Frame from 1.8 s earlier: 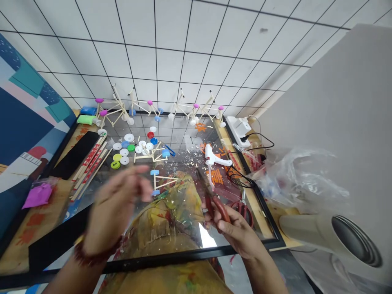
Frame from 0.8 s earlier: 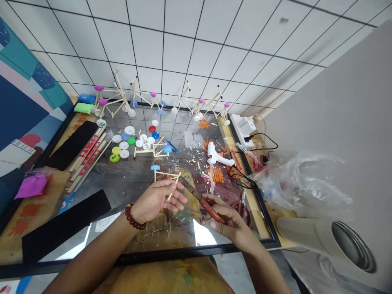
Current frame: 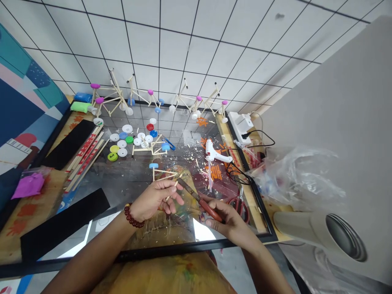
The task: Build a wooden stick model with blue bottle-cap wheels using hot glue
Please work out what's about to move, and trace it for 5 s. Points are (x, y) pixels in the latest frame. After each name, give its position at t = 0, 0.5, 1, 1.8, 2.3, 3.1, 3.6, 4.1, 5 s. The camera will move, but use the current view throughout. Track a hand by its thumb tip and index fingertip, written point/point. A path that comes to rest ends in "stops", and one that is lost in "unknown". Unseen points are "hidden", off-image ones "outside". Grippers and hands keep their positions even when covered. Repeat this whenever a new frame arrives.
short wooden stick: (173, 187) (176, 190) (177, 190) stops
left hand: (180, 187)/(181, 190) (182, 190)/(183, 196) (182, 190)/(183, 197) (181, 190)/(183, 197) (182, 191)/(183, 199) (182, 191)/(183, 199) (182, 192)/(183, 201) (184, 194)/(181, 203) (181, 193)/(181, 203)
right hand: (205, 220)/(208, 218) (206, 222)/(209, 225) (206, 222)/(203, 220) (201, 222)/(199, 220) (207, 219)/(205, 218) (206, 223)/(203, 221) (208, 223)/(205, 221) (207, 224)/(202, 199) (203, 226)/(195, 204)

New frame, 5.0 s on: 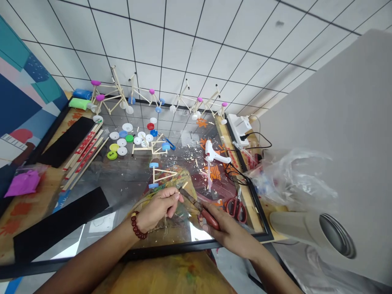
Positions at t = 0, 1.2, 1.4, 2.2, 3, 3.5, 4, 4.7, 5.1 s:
red-handled cutting pliers: (200, 207) (218, 204) (216, 204) (206, 196) (208, 178) (210, 175) (220, 169) (205, 188) (207, 182)
short wooden stick: (180, 191) (185, 184) (186, 185) (183, 182) (184, 164) (182, 165) (170, 165) (170, 176) (177, 181)
left hand: (182, 193)/(182, 203) (192, 187)/(190, 194) (192, 187)/(189, 195) (188, 184)/(185, 193) (186, 166)/(188, 173) (188, 165)/(187, 173) (174, 168)/(176, 166) (172, 174)/(170, 176) (180, 184)/(181, 184)
right hand: (203, 226)/(196, 204) (209, 211)/(202, 194) (210, 213)/(203, 193) (213, 208)/(202, 190) (211, 180)/(205, 167) (214, 182)/(208, 164) (210, 182)/(208, 169) (204, 193)/(212, 184) (201, 193)/(205, 185)

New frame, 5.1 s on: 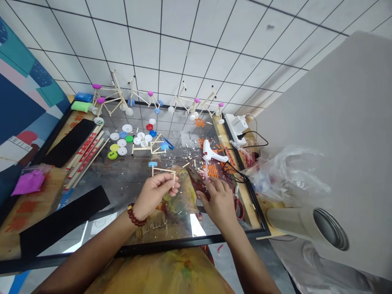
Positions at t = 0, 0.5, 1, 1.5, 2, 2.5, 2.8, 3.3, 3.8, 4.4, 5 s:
short wooden stick: (174, 178) (181, 177) (177, 183) (178, 184) (178, 186) (178, 187) (177, 188) (177, 169) (180, 146) (177, 147) (175, 132)
left hand: (177, 181)/(178, 181) (175, 180)/(176, 176) (176, 182)/(180, 180) (176, 188)/(178, 190) (176, 189)/(180, 192) (175, 188)/(178, 194) (176, 188)/(176, 198) (177, 170)/(179, 176) (176, 148)/(176, 159) (176, 149)/(171, 162) (176, 131)/(179, 140)
right hand: (199, 190)/(202, 182) (190, 177)/(189, 177) (180, 187)/(177, 186) (181, 186)/(176, 180) (183, 187)/(177, 185) (181, 189)/(175, 186) (182, 188)/(175, 188) (183, 172)/(177, 170) (190, 150)/(183, 142) (184, 147)/(177, 147) (183, 142)/(186, 146)

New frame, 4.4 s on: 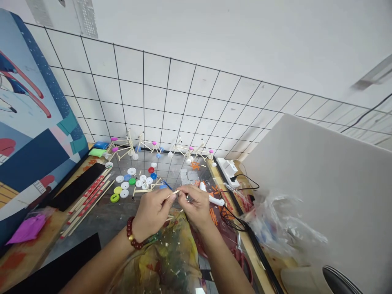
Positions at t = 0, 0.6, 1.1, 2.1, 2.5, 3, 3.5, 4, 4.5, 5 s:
short wooden stick: (175, 193) (174, 179) (178, 186) stops
left hand: (174, 195)/(170, 206) (174, 179)/(178, 185) (172, 189)/(178, 188) (174, 189)/(178, 191) (168, 189)/(177, 185) (168, 189)/(177, 184) (168, 189)/(176, 184) (169, 190)/(178, 184) (171, 187)/(176, 186) (169, 187)/(179, 186)
right hand: (181, 193)/(175, 193) (181, 186)/(183, 191) (182, 188)/(176, 186) (182, 185)/(182, 181) (182, 188)/(175, 188) (181, 189)/(175, 191) (182, 186)/(179, 186) (184, 187)/(178, 188) (187, 184)/(185, 181) (184, 190)/(178, 190)

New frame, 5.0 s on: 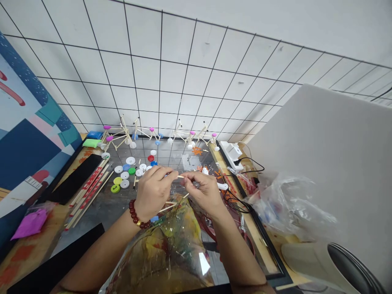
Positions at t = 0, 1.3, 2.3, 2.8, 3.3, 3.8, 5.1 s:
short wooden stick: (180, 176) (180, 174) (178, 176) (179, 180) (184, 183) (180, 180) (181, 180)
left hand: (169, 177)/(180, 175) (175, 174)/(178, 176) (174, 173)/(172, 188) (174, 175)/(171, 190) (180, 177)/(179, 193) (179, 175)/(173, 194) (176, 179)/(178, 185)
right hand: (185, 180)/(179, 180) (183, 178)/(180, 173) (181, 179)/(178, 180) (184, 181)/(180, 190) (189, 184)/(190, 195) (183, 181)/(181, 192) (183, 183)/(177, 184)

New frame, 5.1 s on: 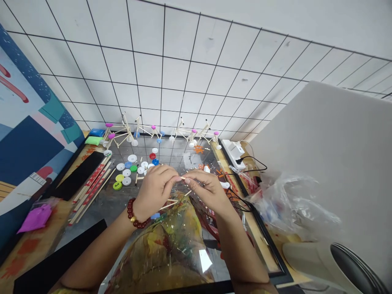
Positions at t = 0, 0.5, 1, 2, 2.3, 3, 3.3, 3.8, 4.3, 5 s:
short wooden stick: (183, 178) (184, 182) (180, 177) (180, 174) (179, 176) (201, 172) (198, 174) (194, 174) (189, 168) (168, 176)
left hand: (178, 177)/(180, 183) (179, 181)/(182, 184) (177, 177)/(178, 179) (172, 172)/(175, 176) (174, 177)/(175, 180) (151, 179)/(149, 179) (138, 175)/(136, 175) (148, 171)/(146, 165) (149, 168)/(151, 169) (160, 174)/(166, 167)
right hand: (185, 180)/(179, 182) (189, 174)/(189, 183) (186, 178)/(183, 177) (188, 174)/(186, 182) (184, 176)/(181, 176) (206, 170)/(206, 170) (199, 170)/(200, 165) (192, 169)/(195, 163) (190, 171)/(187, 164) (175, 180)/(172, 180)

